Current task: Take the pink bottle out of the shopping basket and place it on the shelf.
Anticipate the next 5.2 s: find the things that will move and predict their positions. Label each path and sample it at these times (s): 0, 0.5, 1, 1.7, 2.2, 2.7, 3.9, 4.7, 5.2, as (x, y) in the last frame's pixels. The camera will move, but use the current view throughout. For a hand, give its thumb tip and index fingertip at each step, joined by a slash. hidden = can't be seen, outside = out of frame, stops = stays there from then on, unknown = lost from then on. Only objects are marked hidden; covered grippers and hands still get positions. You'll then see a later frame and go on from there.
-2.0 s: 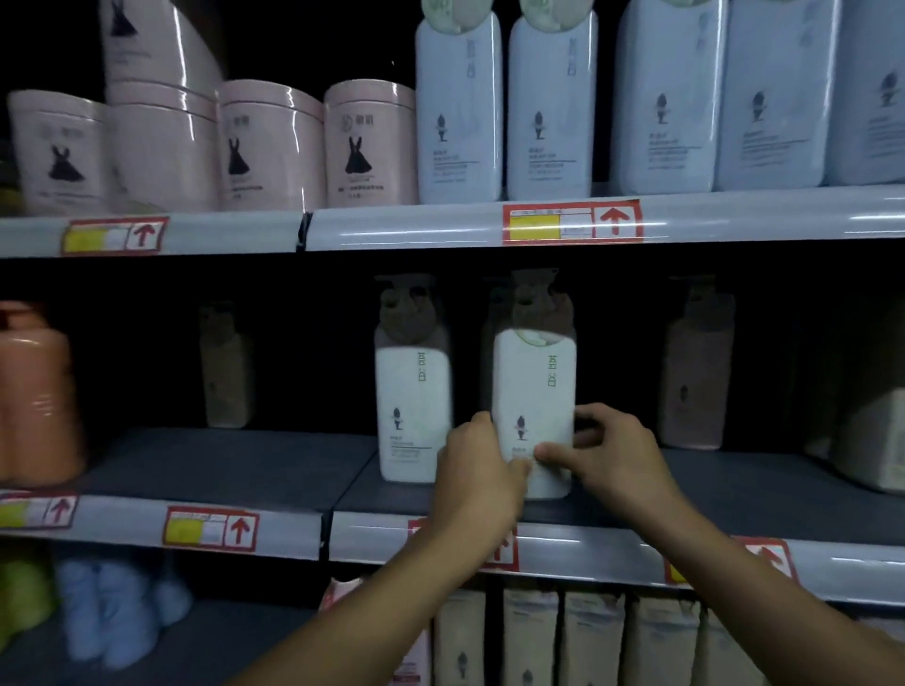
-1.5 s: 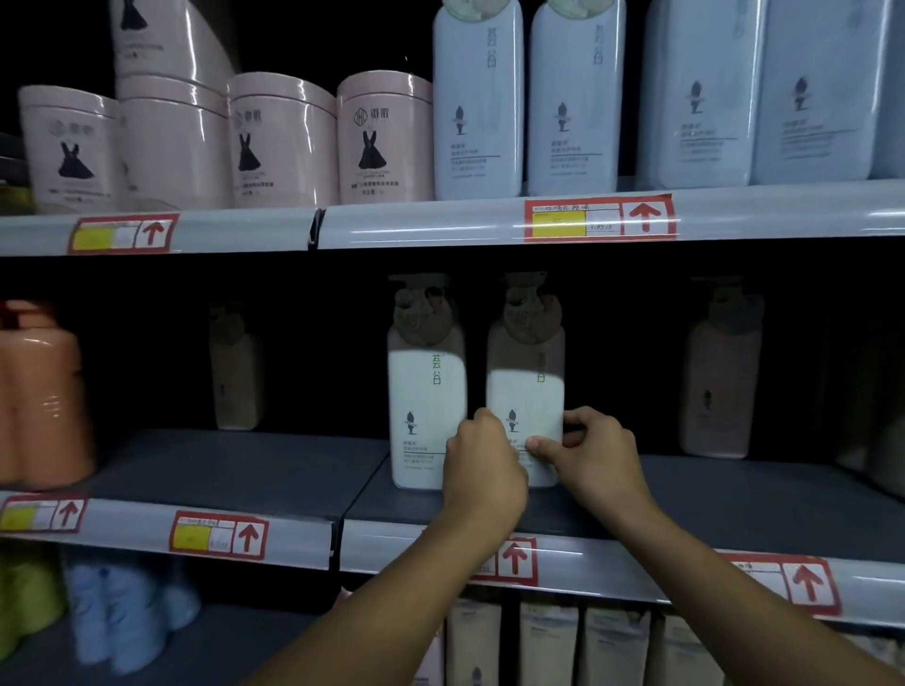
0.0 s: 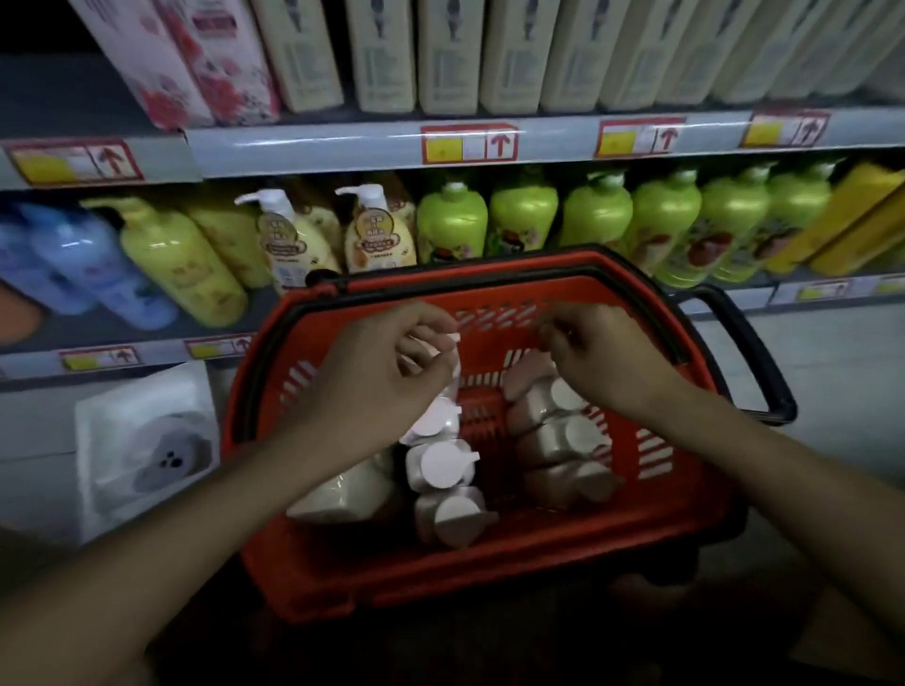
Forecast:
pink pump bottle: (440, 368) (440, 368) (420, 364) (438, 259) (395, 283) (418, 258) hidden outside outside
left hand: (444, 359)/(455, 336) (386, 344)/(401, 323) (393, 367)/(393, 333) (485, 352)/(418, 225) (376, 318)/(428, 263) (412, 307)/(390, 234) unknown
right hand: (547, 331)/(536, 338) (440, 384)/(436, 306) (427, 389)/(419, 333) (413, 205)/(473, 236) (428, 272)/(407, 277) (449, 265)/(454, 214) unknown

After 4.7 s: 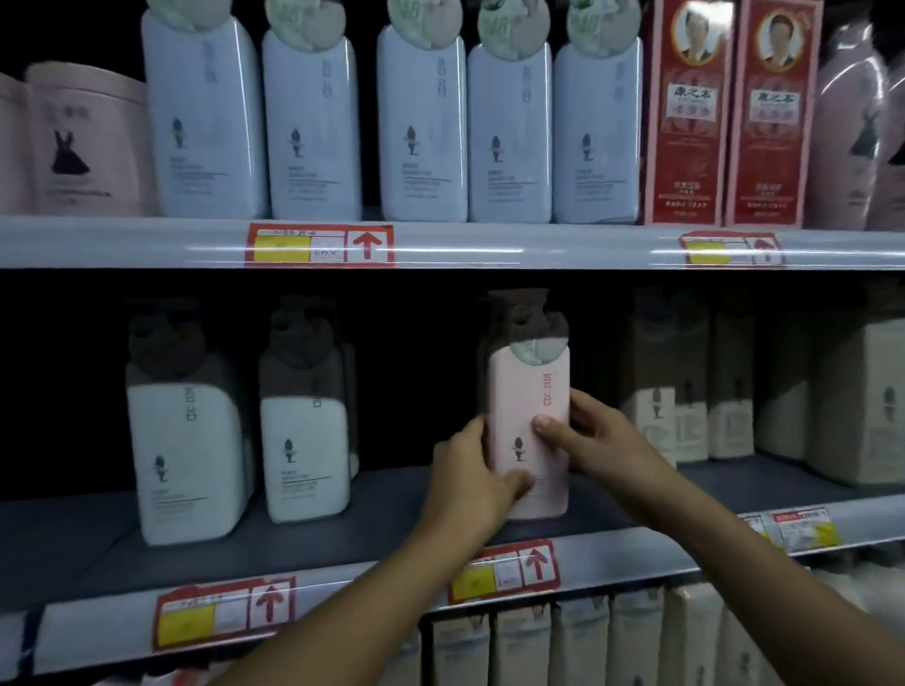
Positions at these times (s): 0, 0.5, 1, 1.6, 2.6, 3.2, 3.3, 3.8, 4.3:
pink pump bottle: (527, 417) (545, 403) (530, 398) stops
left hand: (530, 475)/(503, 418) (541, 453)/(508, 432) (532, 450)/(499, 434) (475, 625)/(444, 591) outside outside outside outside outside
right hand: (535, 430)/(537, 397) (550, 435)/(567, 425) (550, 431)/(577, 413) (508, 615)/(531, 565) outside outside outside outside outside

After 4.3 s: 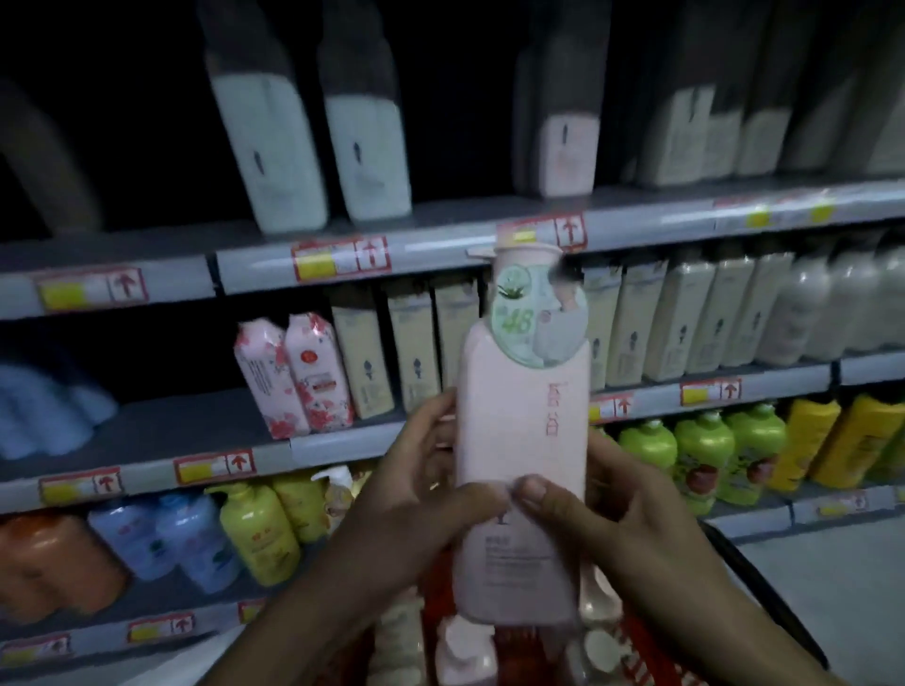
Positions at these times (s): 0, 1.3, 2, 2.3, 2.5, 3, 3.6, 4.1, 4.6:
pink pump bottle: (522, 453) (490, 149) (491, 147) (484, 137) stops
pink pump bottle: (467, 652) (467, 652) (467, 652) (467, 652) (467, 652) (467, 652) (467, 652) (468, 627) (480, 633)
left hand: (509, 502)/(488, 406) (487, 117)/(467, 80) (482, 164)/(463, 139) (478, 156)/(472, 155) (462, 154)/(468, 159) (489, 125)/(471, 108) (458, 575)/(459, 546) (457, 634)/(468, 594) (485, 647)/(460, 587)
right hand: (532, 497)/(522, 442) (496, 125)/(500, 82) (502, 152)/(521, 157) (505, 155)/(511, 154) (491, 159)/(501, 165) (496, 108)/(493, 100) (537, 565)/(534, 562) (494, 666)/(466, 595) (478, 627)/(500, 611)

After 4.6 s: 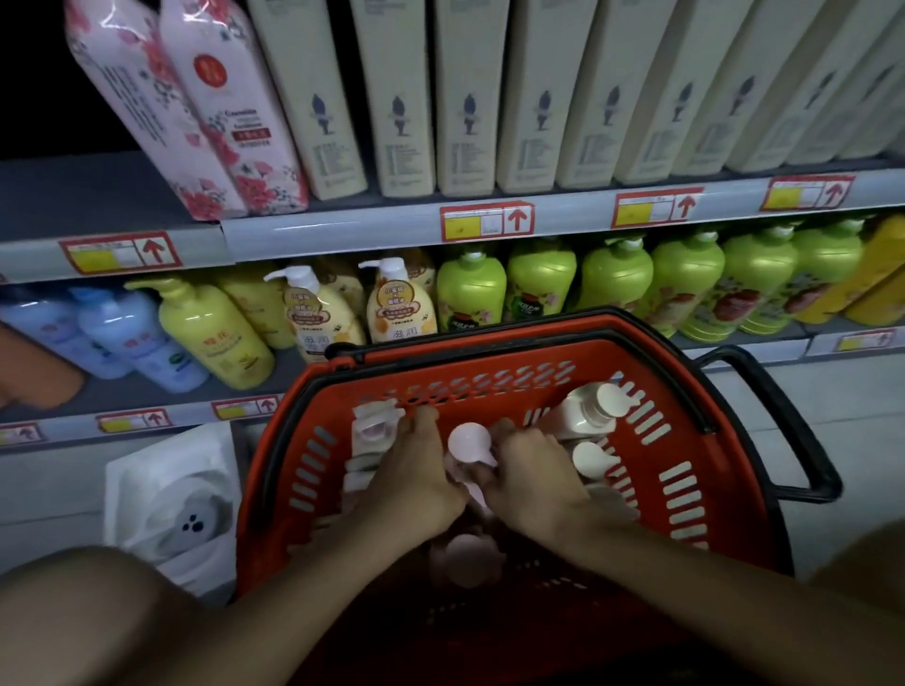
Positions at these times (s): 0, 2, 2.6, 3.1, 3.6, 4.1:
pink pump bottle: (471, 464) hidden hidden outside outside outside
left hand: (476, 477)/(450, 417) (626, 214)/(597, 57) outside outside outside outside
right hand: (468, 456)/(493, 441) (593, 65)/outside unknown

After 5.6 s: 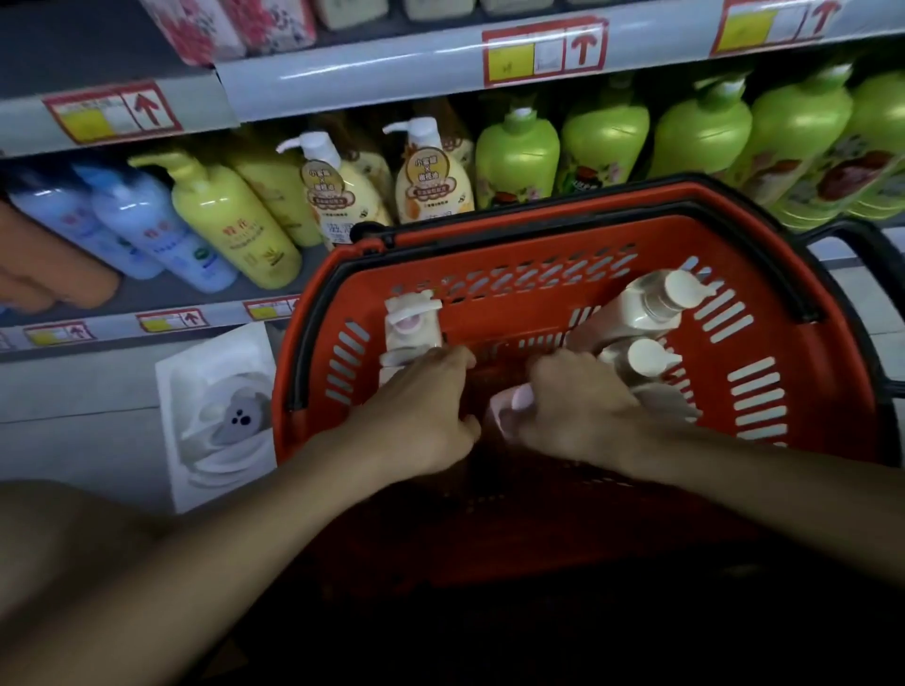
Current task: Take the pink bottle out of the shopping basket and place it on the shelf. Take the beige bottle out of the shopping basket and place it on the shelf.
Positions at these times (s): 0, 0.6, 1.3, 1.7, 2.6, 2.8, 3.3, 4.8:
pink pump bottle: (512, 414) (526, 325) (514, 213) outside hidden hidden hidden hidden
left hand: (479, 417)/(478, 365) (535, 321)/(494, 268) (492, 202)/(461, 106) outside unknown
right hand: (499, 401)/(532, 402) (656, 69)/(627, 205) (508, 266)/(521, 186) unknown

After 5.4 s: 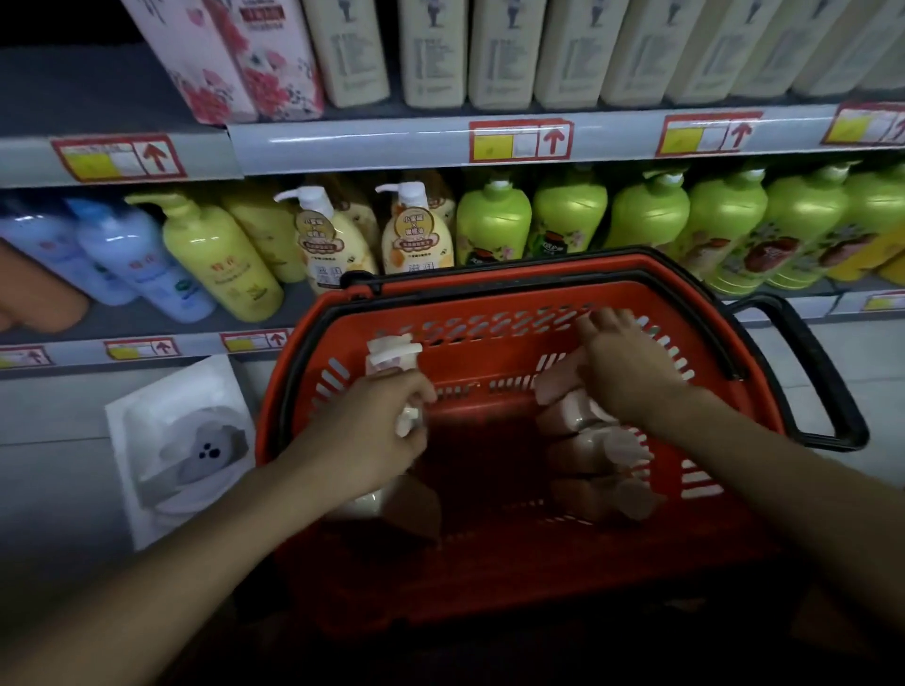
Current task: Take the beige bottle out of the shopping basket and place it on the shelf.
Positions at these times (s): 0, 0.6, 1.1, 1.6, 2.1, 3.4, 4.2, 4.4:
beige pump bottle: (568, 373) (539, 371) (471, 364) (473, 247) hidden hidden hidden hidden
left hand: (425, 429)/(438, 401) (463, 421)/(471, 380) (500, 379)/(454, 306) (457, 226)/(439, 175) unknown
right hand: (584, 373)/(578, 334) (546, 365)/(546, 330) (582, 217)/(557, 255) (490, 294)/(473, 263) unknown

